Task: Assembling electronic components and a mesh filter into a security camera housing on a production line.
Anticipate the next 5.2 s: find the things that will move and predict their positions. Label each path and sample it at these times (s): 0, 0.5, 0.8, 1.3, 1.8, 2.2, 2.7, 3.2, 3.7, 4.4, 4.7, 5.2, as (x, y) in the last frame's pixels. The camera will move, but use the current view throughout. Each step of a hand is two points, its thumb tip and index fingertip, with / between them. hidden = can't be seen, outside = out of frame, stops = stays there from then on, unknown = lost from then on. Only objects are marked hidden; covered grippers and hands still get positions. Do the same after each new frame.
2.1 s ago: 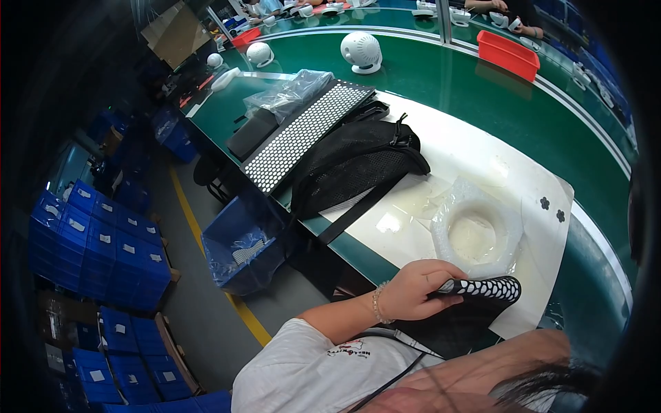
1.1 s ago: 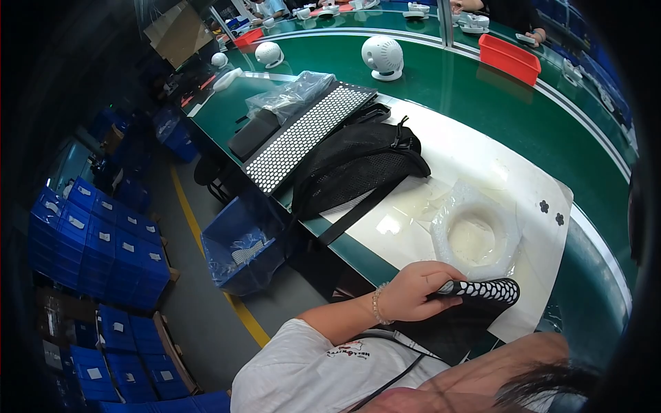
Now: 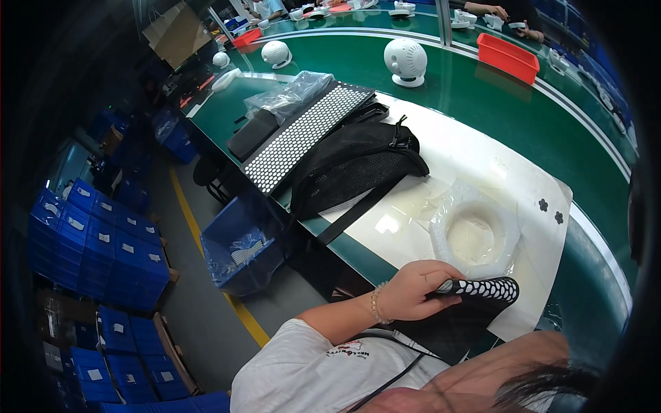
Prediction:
black sheet of adhesive pads: (470, 306) (470, 306) (470, 305) (472, 306) (445, 283) (445, 284) (445, 294) (449, 306) (453, 300) (446, 302) (445, 305) (426, 305)
white round camera housing with stand: (406, 62) (406, 62) (406, 62) (406, 62) (406, 62) (406, 62) (406, 62) (406, 62) (504, 96) (485, 206) (487, 226) (487, 226)
right hand: outside outside outside (444, 408)/(433, 404) (468, 272)/(480, 231) (468, 263)/(478, 226) (468, 273)/(471, 259) (501, 218)/(488, 190) (473, 126)/(487, 111) (522, 184)/(521, 179) (519, 222)/(539, 192) (454, 300)/(456, 294)

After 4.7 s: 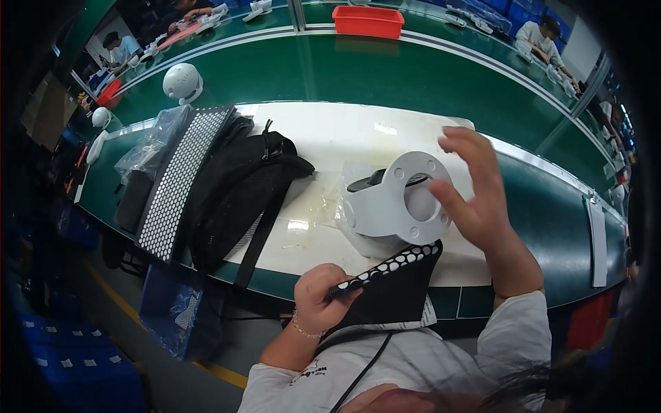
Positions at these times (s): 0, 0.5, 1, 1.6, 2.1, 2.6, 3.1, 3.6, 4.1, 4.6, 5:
black sheet of adhesive pads: (393, 291) (373, 304) (365, 302) (356, 294) (390, 290) stops
small black round pad: hidden hidden hidden hidden (421, 144) (418, 144) (398, 178) (402, 171) (397, 176) (393, 182) (393, 182)
small black round pad: hidden hidden hidden hidden (430, 114) (430, 125) (391, 132) (405, 122) (375, 177) (410, 241) (407, 240)
left hand: (360, 287)/(349, 280) (359, 283)/(345, 281) (359, 284)/(346, 284) (353, 282)/(342, 277) (352, 285)/(338, 275) (351, 285)/(337, 274) (353, 285)/(343, 280) stops
right hand: (433, 185)/(445, 146) (399, 288)/(398, 283) (391, 300)/(384, 302) (400, 306)/(380, 307) (439, 168)/(434, 118) (443, 181)/(438, 139) (410, 177)/(403, 136) (416, 173)/(413, 131) (422, 210)/(392, 192) (418, 245)/(424, 239) (412, 257)/(421, 242)

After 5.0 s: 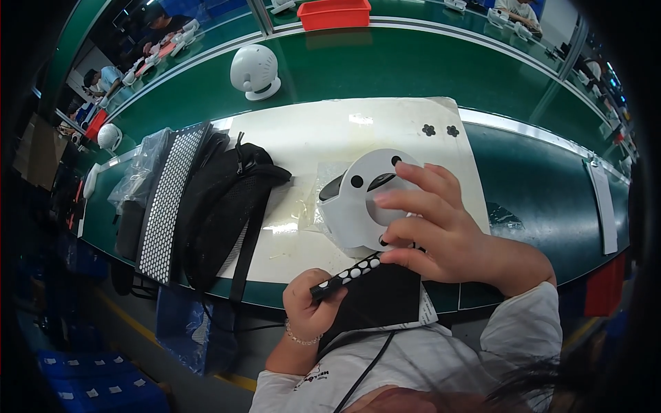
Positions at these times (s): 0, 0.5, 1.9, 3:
black sheet of adhesive pads: (379, 294) (369, 307) (387, 292) (387, 290)
white round camera housing with stand: (368, 203) (368, 203) (380, 200) (496, 79)
left hand: (346, 286)/(330, 282) (348, 288)/(335, 286) (349, 285)/(340, 277) (351, 290)/(344, 278)
right hand: (393, 256)/(400, 240) (380, 280)/(372, 269) (431, 223)/(432, 212) (484, 104)/(480, 97)

